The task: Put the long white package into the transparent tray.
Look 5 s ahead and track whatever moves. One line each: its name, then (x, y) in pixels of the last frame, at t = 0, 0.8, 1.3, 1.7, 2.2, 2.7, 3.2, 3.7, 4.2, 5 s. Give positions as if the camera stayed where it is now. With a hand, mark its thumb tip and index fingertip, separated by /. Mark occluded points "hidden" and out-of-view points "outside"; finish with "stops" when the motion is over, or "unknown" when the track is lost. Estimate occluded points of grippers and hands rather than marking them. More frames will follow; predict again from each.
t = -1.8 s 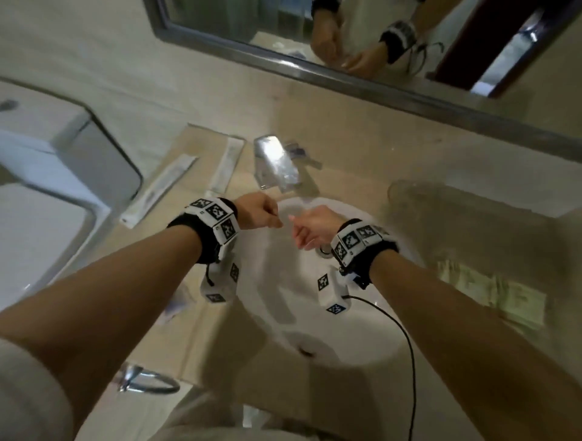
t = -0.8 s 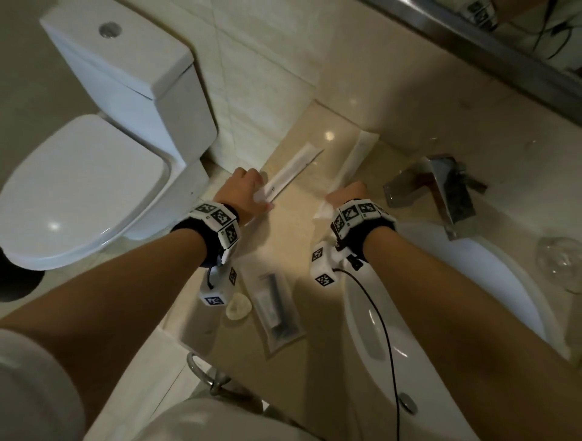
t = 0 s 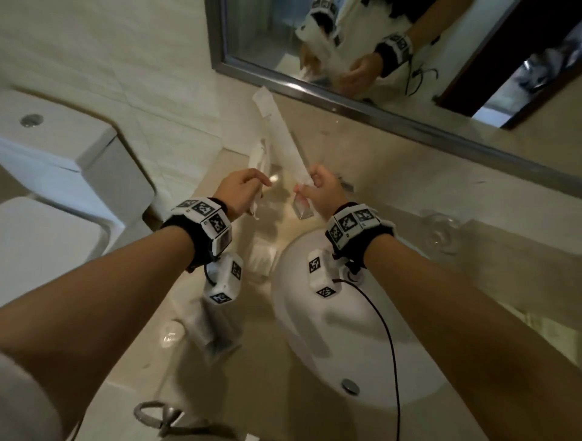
long white package: (284, 147) (561, 290) outside outside outside outside (573, 394) outside stops
long white package: (259, 175) (491, 273) (555, 300) (554, 311) (563, 292) (560, 293) outside outside outside (575, 371)
left hand: (256, 183)/(272, 187) (524, 244)/(511, 278) (555, 297)/(545, 311) (570, 302)/(551, 318) (534, 312)/(554, 310) (523, 299)/(541, 306) (540, 317)/(561, 317) (557, 346)/outside (536, 341)/(548, 333) (528, 342)/(536, 340)
right hand: (299, 188)/(303, 183) (548, 308)/(558, 307) outside outside outside outside (578, 383)/(581, 378) outside outside outside

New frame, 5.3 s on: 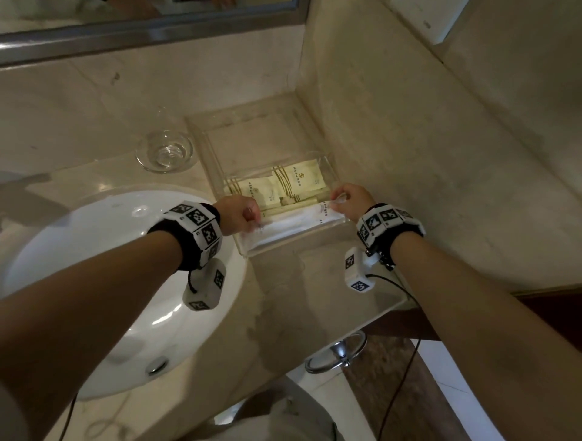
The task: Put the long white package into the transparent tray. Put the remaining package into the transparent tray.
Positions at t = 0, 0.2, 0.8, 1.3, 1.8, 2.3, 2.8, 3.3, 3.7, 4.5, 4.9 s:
long white package: (296, 219) (293, 226) hidden hidden hidden hidden hidden (288, 233) stops
frosted razor package: hidden hidden hidden outside outside outside (48, 301) (172, 249) (190, 240) (192, 196) (212, 193)
small white packet with pink stripe: hidden hidden hidden outside outside outside (111, 239) (255, 196) (261, 205) (254, 218) (254, 218)
left hand: (254, 227)/(257, 222) (251, 233)/(255, 229) (109, 211)/(110, 214) outside outside outside (54, 269)/(29, 276) (174, 220)/(159, 226) (191, 218)/(188, 224) (182, 172)/(176, 177) (207, 181)/(214, 177)
right hand: (333, 205)/(329, 201) (329, 208)/(329, 211) (160, 186)/(172, 193) outside outside outside (142, 230)/(124, 226) (266, 192)/(273, 194) (274, 208)/(280, 193) (245, 180)/(250, 207) (254, 156)/(237, 199)

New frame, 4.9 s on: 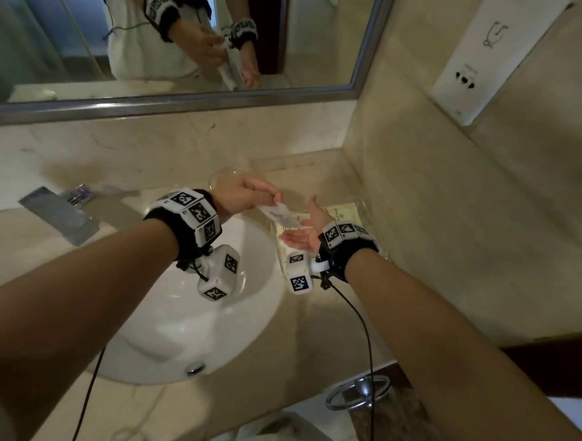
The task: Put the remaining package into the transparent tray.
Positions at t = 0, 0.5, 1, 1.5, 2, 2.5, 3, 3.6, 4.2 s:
frosted razor package: (281, 216) (284, 214) (318, 221) (316, 206) (318, 201) (312, 191) (330, 211) (339, 239) (330, 245)
left hand: (281, 206)/(286, 204) (244, 218)/(257, 218) (293, 206)/(280, 206) (326, 194)/(326, 209) (318, 226)/(321, 204) (318, 197)/(316, 189) (299, 201)/(301, 197) (315, 238)/(317, 236) (294, 224)/(297, 222)
right hand: (308, 194)/(289, 227) (306, 210)/(309, 214) (341, 230)/(344, 215) (337, 233)/(336, 217) (333, 226)/(331, 229) (341, 230)/(338, 221) (356, 219)/(352, 222) (371, 233)/(367, 243) (347, 223)/(341, 219)

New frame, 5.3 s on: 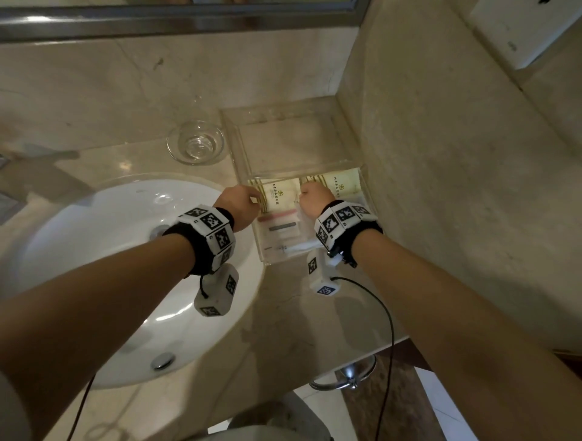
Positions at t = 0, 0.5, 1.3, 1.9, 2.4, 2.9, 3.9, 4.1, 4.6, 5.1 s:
yellow striped sachet: (276, 194) (283, 193) (265, 185) (265, 185) (265, 185) (278, 193) (286, 189) (286, 190) (287, 192) (277, 195)
left hand: (255, 203)/(263, 199) (263, 193)/(270, 194) (312, 200)/(317, 190) (319, 199)/(312, 186) (304, 191)/(311, 190) (259, 190)/(263, 191) (289, 204)/(293, 199) (290, 208)/(295, 209) (292, 210)/(290, 191) (291, 262)/(301, 212)
right hand: (307, 197)/(301, 202) (319, 188)/(308, 186) (343, 197)/(336, 198) (336, 201)/(321, 186) (331, 189)/(322, 193) (306, 197)/(295, 195) (332, 196)/(319, 183) (331, 205)/(316, 189) (324, 207)/(332, 182) (376, 227)/(391, 224)

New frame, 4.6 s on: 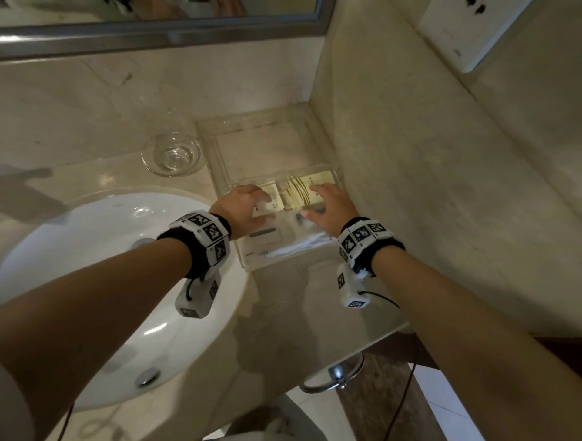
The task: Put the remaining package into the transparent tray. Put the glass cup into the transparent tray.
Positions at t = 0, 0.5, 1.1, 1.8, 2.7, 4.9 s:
transparent drawer tray: (287, 218) (292, 214) (291, 213) (292, 209) (275, 170) (265, 151)
round glass cup: (173, 155) (173, 155) (173, 155) (173, 155) (173, 155) (104, 207)
yellow striped sachet: (265, 198) (229, 145) stops
yellow striped sachet: (310, 188) (291, 132) stops
left hand: (271, 216)/(269, 198) (273, 267)/(280, 218) (271, 267)/(282, 223) (270, 262)/(293, 224) (251, 213)/(266, 176) outside/(2, 252)
right hand: (303, 211)/(310, 186) (354, 227)/(369, 224) (337, 236)/(333, 236) (340, 233)/(343, 227) (326, 185)/(315, 199) (102, 240)/(90, 243)

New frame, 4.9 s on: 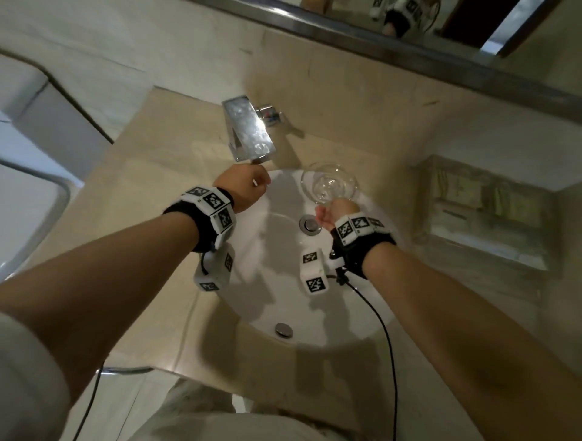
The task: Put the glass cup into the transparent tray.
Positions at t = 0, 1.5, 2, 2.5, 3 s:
round glass cup: (329, 184) (171, 209) (332, 216) (503, 213) (505, 199)
small round soap: hidden (173, 210) (326, 216) (500, 217) (502, 200)
left hand: (263, 183)/(268, 181) (175, 215)/(171, 191) (319, 208)/(319, 195) (416, 216)/(418, 207) (407, 209)/(405, 196)
right hand: (320, 209)/(311, 206) (192, 224)/(185, 231) (339, 235)/(336, 240) (497, 242)/(495, 241) (501, 222)/(496, 220)

